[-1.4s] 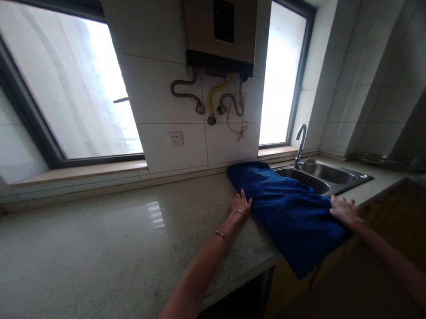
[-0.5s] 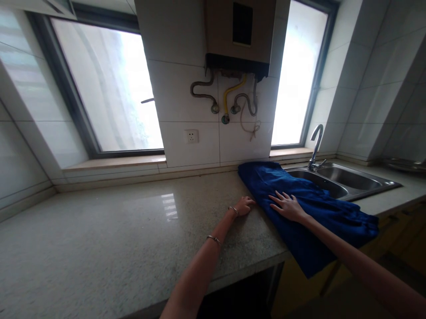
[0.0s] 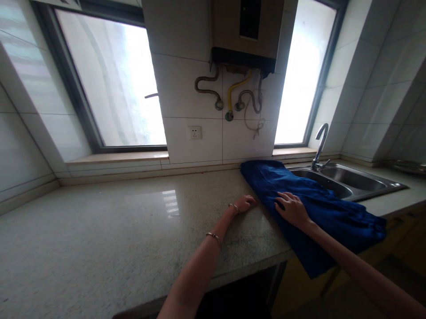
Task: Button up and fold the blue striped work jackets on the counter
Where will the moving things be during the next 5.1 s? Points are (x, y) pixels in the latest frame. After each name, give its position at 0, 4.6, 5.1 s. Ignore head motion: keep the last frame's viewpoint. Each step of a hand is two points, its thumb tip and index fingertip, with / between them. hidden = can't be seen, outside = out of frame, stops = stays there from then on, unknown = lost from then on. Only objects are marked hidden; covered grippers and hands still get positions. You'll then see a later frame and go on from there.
blue work jacket with yellow-green stripes: (311, 209) (225, 247) (222, 238)
left hand: (247, 206)/(257, 206) (164, 225)/(171, 216) unknown
right hand: (276, 204)/(275, 200) (201, 226)/(195, 226) (213, 186)/(214, 197)

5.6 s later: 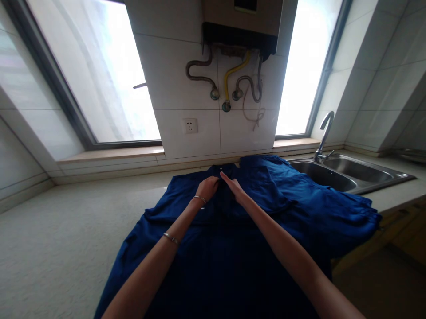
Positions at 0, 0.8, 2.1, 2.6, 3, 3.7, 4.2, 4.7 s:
left hand: (217, 182)/(220, 182) (221, 185)/(222, 189) (211, 176)/(211, 183) (237, 201)/(237, 200) (247, 225)/(250, 208) (213, 184)/(217, 180) (229, 188)/(228, 192) (227, 190)/(229, 191)
right hand: (226, 172)/(221, 181) (223, 182)/(220, 184) (216, 184)/(217, 182) (267, 155)/(272, 150) unknown

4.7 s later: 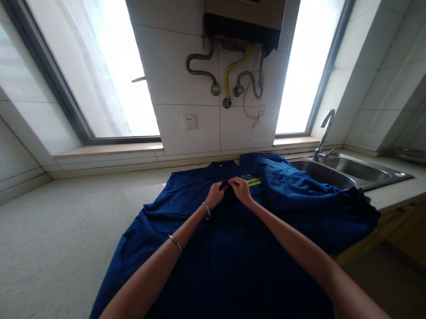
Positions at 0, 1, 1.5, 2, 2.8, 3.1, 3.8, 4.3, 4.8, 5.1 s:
left hand: (227, 186)/(229, 188) (221, 177)/(220, 179) unknown
right hand: (229, 181)/(227, 183) (243, 169)/(238, 173) (250, 169)/(243, 171) (244, 172)/(239, 174) (247, 171)/(243, 174) (237, 182)/(244, 186) (239, 189)/(248, 193) (236, 180)/(235, 180) (226, 178)/(226, 181) (222, 178)/(222, 180)

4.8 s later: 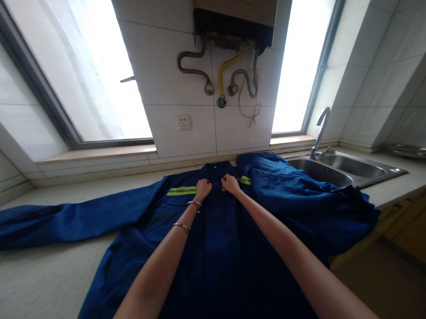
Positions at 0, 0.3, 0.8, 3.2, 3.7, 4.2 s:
left hand: (209, 184)/(209, 182) (212, 183)/(211, 181) (212, 181)/(214, 184) (212, 175)/(209, 184) (211, 175)/(210, 180) (203, 176)/(197, 183)
right hand: (222, 180)/(222, 183) (218, 180)/(218, 182) (210, 177)/(216, 181) unknown

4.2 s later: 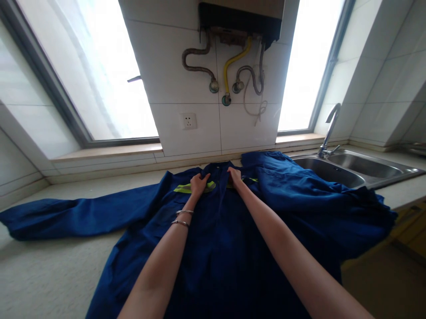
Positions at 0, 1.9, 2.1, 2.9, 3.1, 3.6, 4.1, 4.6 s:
left hand: (208, 175)/(202, 182) (218, 194)/(212, 190) (223, 215)/(219, 201) (213, 209)/(215, 198) (205, 216)/(214, 201) (205, 218)/(213, 200) (232, 207)/(222, 218) (232, 258)/(218, 248)

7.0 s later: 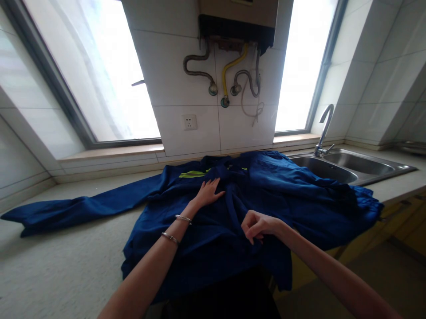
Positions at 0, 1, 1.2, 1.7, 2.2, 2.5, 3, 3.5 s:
left hand: (223, 190)/(221, 179) (218, 196)/(219, 198) (218, 195)/(220, 197) (213, 189)/(217, 186) (212, 189)/(218, 187) stops
right hand: (246, 234)/(251, 240) (216, 173)/(213, 171) stops

